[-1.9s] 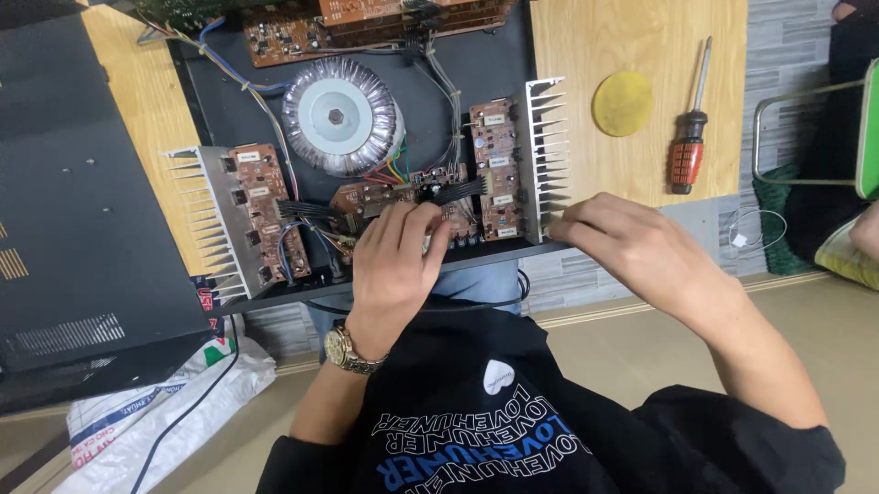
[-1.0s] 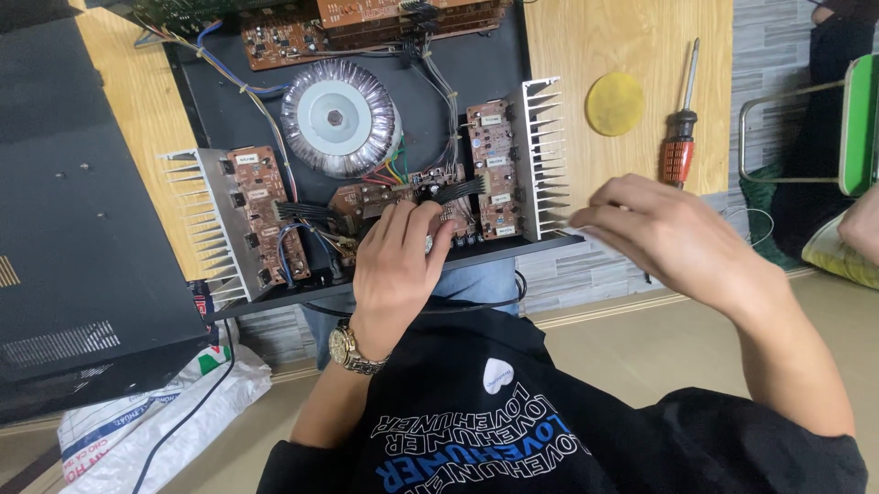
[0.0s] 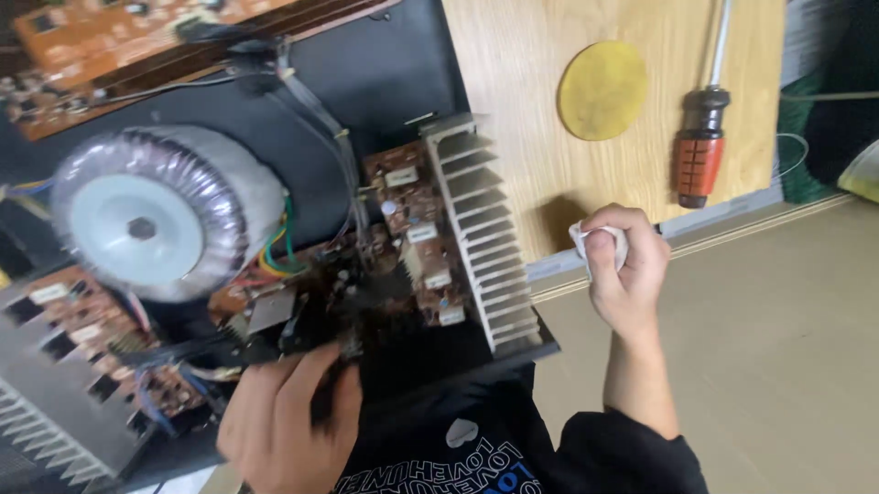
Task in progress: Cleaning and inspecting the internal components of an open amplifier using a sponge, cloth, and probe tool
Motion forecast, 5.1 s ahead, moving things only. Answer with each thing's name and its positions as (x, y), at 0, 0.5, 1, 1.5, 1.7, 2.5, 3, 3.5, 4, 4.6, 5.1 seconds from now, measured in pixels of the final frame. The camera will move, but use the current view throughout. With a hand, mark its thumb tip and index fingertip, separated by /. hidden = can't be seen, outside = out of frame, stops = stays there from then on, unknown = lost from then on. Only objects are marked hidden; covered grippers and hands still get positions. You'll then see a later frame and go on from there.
white cleaning wipe: (599, 247) (645, 289) (545, 351) (708, 335) (676, 330) (576, 326) (575, 291) (629, 241) (609, 258) (611, 252) (566, 221)
left hand: (348, 365)/(334, 347) (344, 377)/(325, 350) (353, 374)/(337, 354) (352, 375)/(334, 362) (358, 375)/(338, 357) (354, 355)/(337, 336) (357, 358)/(343, 342) (358, 362)/(342, 341) (346, 400)/(334, 370) (353, 402)/(341, 371) (364, 355)/(347, 337)
right hand: (599, 228)/(589, 231) (619, 278)/(608, 273) (519, 356)/(524, 341) (683, 322)/(711, 304) (651, 313)/(669, 312) (540, 322)/(550, 306) (552, 297)/(557, 280) (614, 226)/(631, 231) (593, 253)/(605, 242) (588, 239)/(598, 237) (542, 225)/(543, 208)

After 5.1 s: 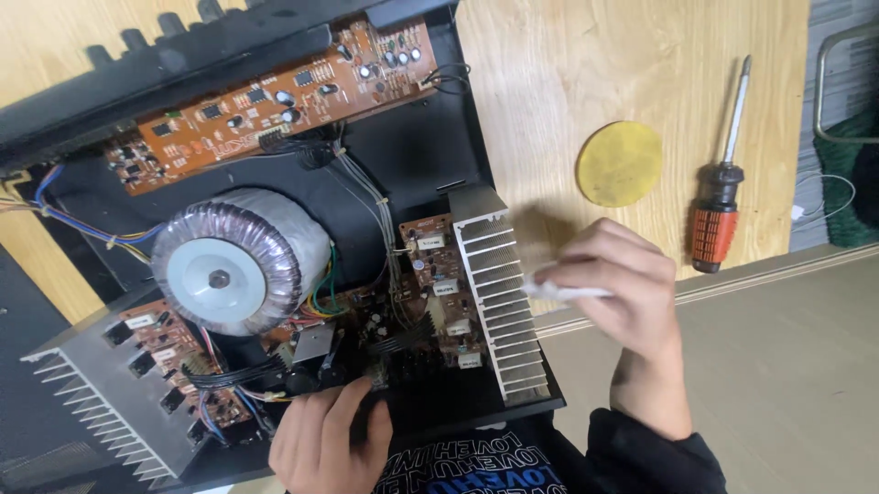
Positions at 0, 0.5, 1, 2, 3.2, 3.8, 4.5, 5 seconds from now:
white cleaning wipe: (563, 290) (581, 286) (591, 321) (545, 275) outside outside outside outside
left hand: (381, 400)/(366, 381) (383, 407)/(367, 384) (368, 435)/(355, 412) (381, 403)/(367, 385) outside outside outside outside
right hand: (542, 291)/(543, 276) (563, 284)/(569, 268) (558, 307)/(576, 306) (521, 277)/(522, 264) outside outside outside outside

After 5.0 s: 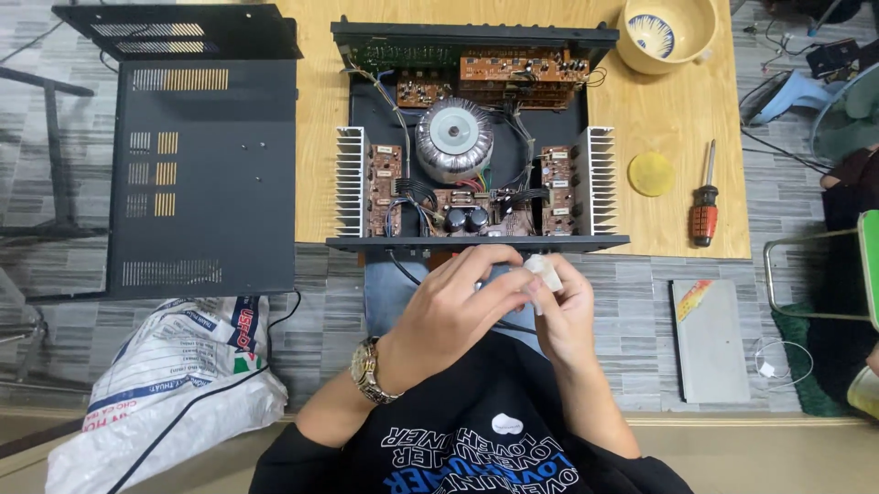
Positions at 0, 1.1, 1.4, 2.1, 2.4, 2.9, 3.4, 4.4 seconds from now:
white cleaning wipe: (541, 272) (516, 274) (530, 276) (499, 280) (491, 281) (496, 280) (503, 273) (528, 263)
left hand: (523, 290)/(536, 272) (443, 275)/(438, 279) (281, 310)/(290, 324) (480, 309)/(461, 293) (469, 287)/(463, 291) (441, 278)/(454, 284) (496, 290)/(505, 266) (511, 264)/(503, 277)
right hand: (532, 278)/(527, 272) (533, 273)/(537, 279) (554, 276)/(561, 277) (515, 270)/(527, 271) (511, 273)/(522, 273) (530, 271)/(540, 266) (509, 276)/(513, 261) (514, 285)/(536, 238)

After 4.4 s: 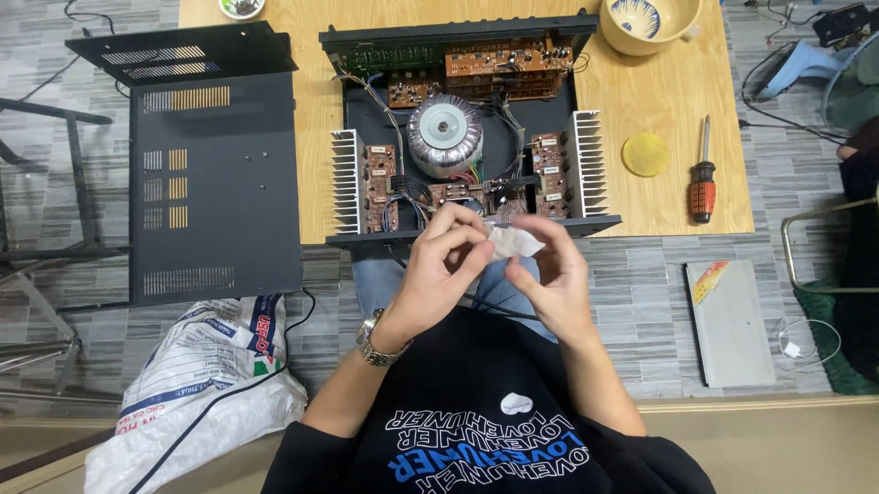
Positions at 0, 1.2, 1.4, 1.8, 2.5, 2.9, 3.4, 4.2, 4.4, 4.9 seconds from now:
white cleaning wipe: (511, 243) (510, 257) (511, 257) (524, 274) (524, 271) (531, 277) (657, 173) (598, 165) (608, 164) (617, 154)
left hand: (493, 244)/(487, 258) (505, 258)/(504, 252) (502, 258)/(501, 255) (512, 267)/(522, 255) (504, 268)/(506, 266) (507, 273)/(512, 275) (421, 194)/(423, 187) (426, 181)/(424, 180) stops
right hand: (500, 266)/(520, 220) (512, 258)/(518, 257) (508, 264)/(517, 239) (511, 263)/(509, 261) (510, 274)/(515, 258) (505, 291)/(510, 270) (641, 168)/(641, 165) (602, 172)/(600, 161) (614, 170)/(615, 162) (619, 162)/(615, 152)

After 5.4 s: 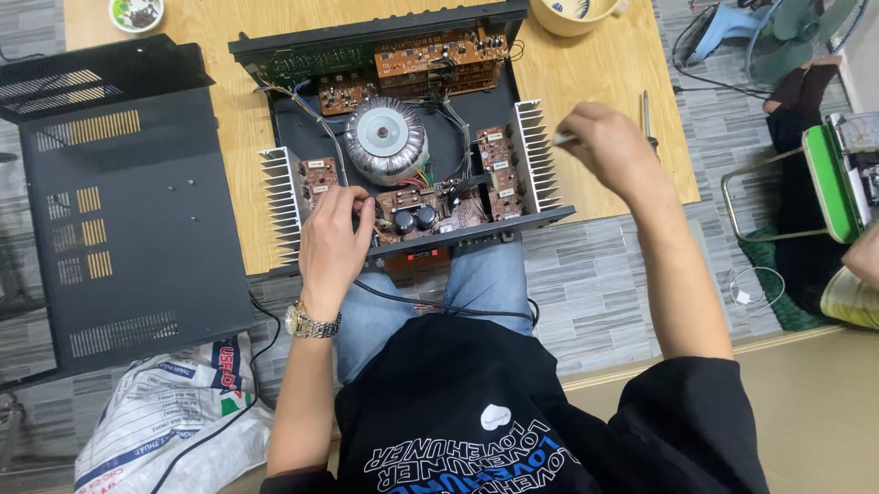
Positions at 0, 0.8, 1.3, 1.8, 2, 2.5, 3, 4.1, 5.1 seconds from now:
white cleaning wipe: (563, 137) (555, 124) (582, 116) (569, 116) (553, 106) (526, 103) (540, 102) (530, 114) (524, 120)
right hand: (567, 148)/(563, 136) (555, 137)/(554, 122) (577, 130)/(579, 117) (558, 125)/(556, 113) (548, 111)/(547, 103) (518, 108)/(518, 100) (538, 106)/(534, 95) (545, 123)/(528, 105) (543, 126)/(527, 109)

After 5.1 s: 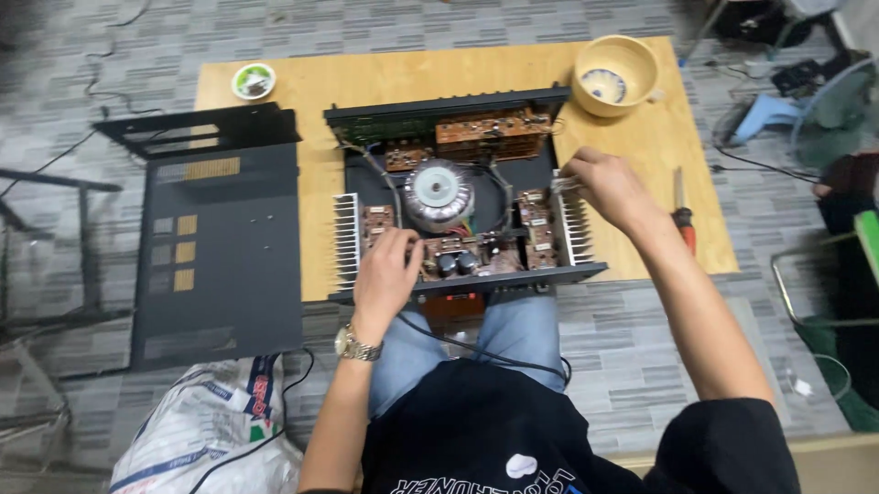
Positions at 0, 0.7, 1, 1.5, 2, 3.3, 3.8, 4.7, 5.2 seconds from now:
white cleaning wipe: (564, 184) (569, 176) (569, 176) (563, 177) (565, 178) (582, 180) (580, 180) (575, 177) (572, 177)

